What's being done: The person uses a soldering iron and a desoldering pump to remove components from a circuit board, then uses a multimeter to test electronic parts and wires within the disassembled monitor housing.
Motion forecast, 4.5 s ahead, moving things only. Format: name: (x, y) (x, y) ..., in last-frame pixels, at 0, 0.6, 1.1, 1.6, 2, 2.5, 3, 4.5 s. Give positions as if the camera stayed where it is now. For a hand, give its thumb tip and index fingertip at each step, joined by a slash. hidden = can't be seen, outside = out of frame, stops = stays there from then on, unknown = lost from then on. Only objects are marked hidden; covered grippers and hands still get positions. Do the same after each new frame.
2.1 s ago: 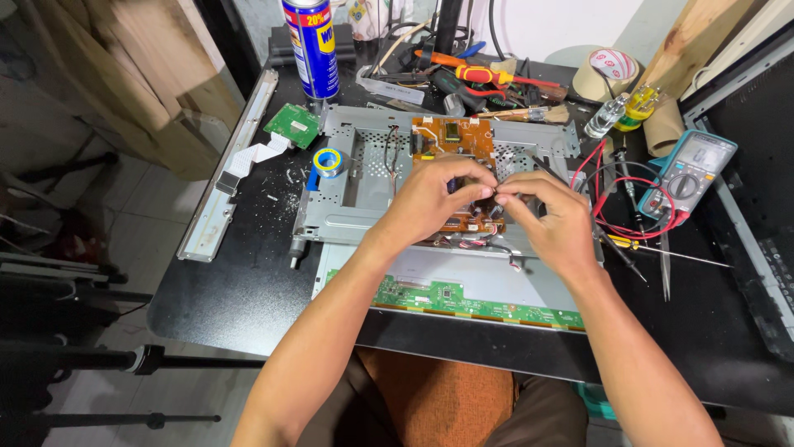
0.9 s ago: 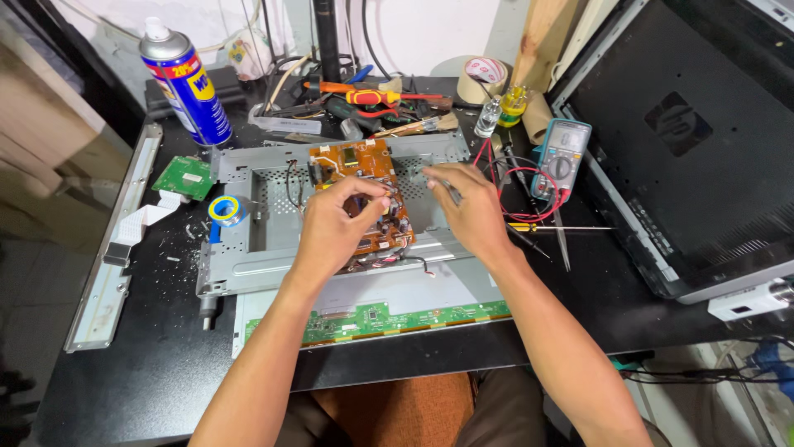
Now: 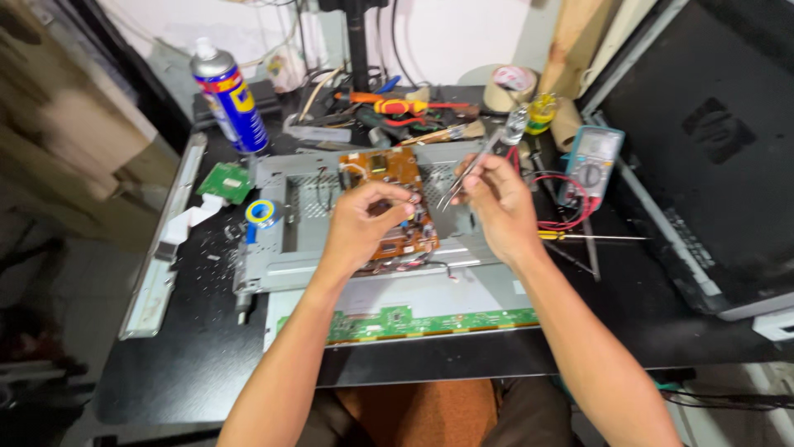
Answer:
metal tweezers: (469, 171) (462, 181) (460, 185) (461, 185) (460, 197) (465, 188) stops
small electronic component: (414, 202) (414, 198) (414, 200) (415, 201) (428, 225) (420, 208) stops
left hand: (411, 209)/(409, 197) (412, 209)/(407, 200) (414, 210)/(407, 201) (414, 212)/(410, 201) (379, 192)/(377, 183) (417, 225)/(414, 207) (418, 218)/(414, 205) (419, 218)/(409, 208)
right hand: (468, 179)/(466, 160) (458, 186)/(471, 174) (457, 190)/(472, 176) (459, 188)/(471, 177) (457, 203)/(465, 188) (464, 190)/(474, 179) (466, 186)/(471, 170) (466, 187)/(473, 179)

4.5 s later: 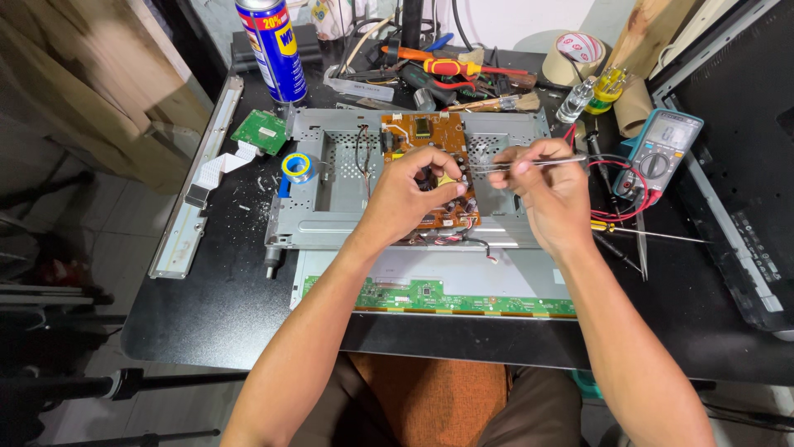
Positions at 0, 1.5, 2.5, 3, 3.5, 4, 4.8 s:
metal tweezers: (527, 164) (521, 170) (517, 178) (516, 179) (516, 179) (517, 179) (575, 136)
small electronic component: (464, 181) (461, 178) (470, 196) (470, 195) (471, 196) (472, 196) hidden
left hand: (465, 190)/(456, 178) (465, 191)/(448, 184) (389, 138)/(390, 131) (391, 144)/(391, 136) (392, 144)/(391, 135) (395, 143)/(394, 134) (471, 223)/(458, 210)
right hand: (521, 163)/(530, 155) (501, 174)/(521, 162) (499, 186)/(513, 174) (495, 187)/(509, 175) (495, 188)/(510, 176) (493, 190)/(507, 177) (575, 140)/(579, 136)

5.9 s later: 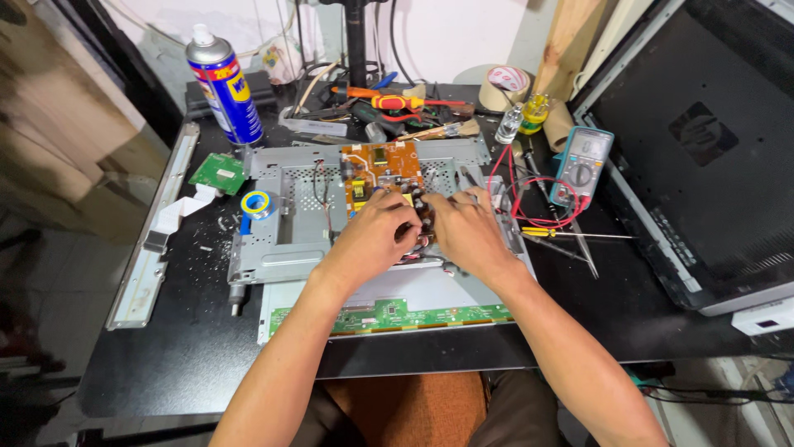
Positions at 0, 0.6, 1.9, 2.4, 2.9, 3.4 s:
orange and green power circuit board: (386, 196) (401, 173) (452, 171) (446, 124) (451, 139) (449, 135)
left hand: (419, 233)/(411, 227) (405, 201)/(412, 190) (370, 171)/(386, 185) (358, 160)/(377, 169) (385, 187)/(418, 193) (392, 185)/(406, 197)
right hand: (438, 212)/(429, 197) (449, 172)/(435, 156) (475, 167)/(498, 118) (471, 159)/(488, 116) (482, 154)/(500, 114) (487, 147)/(498, 113)

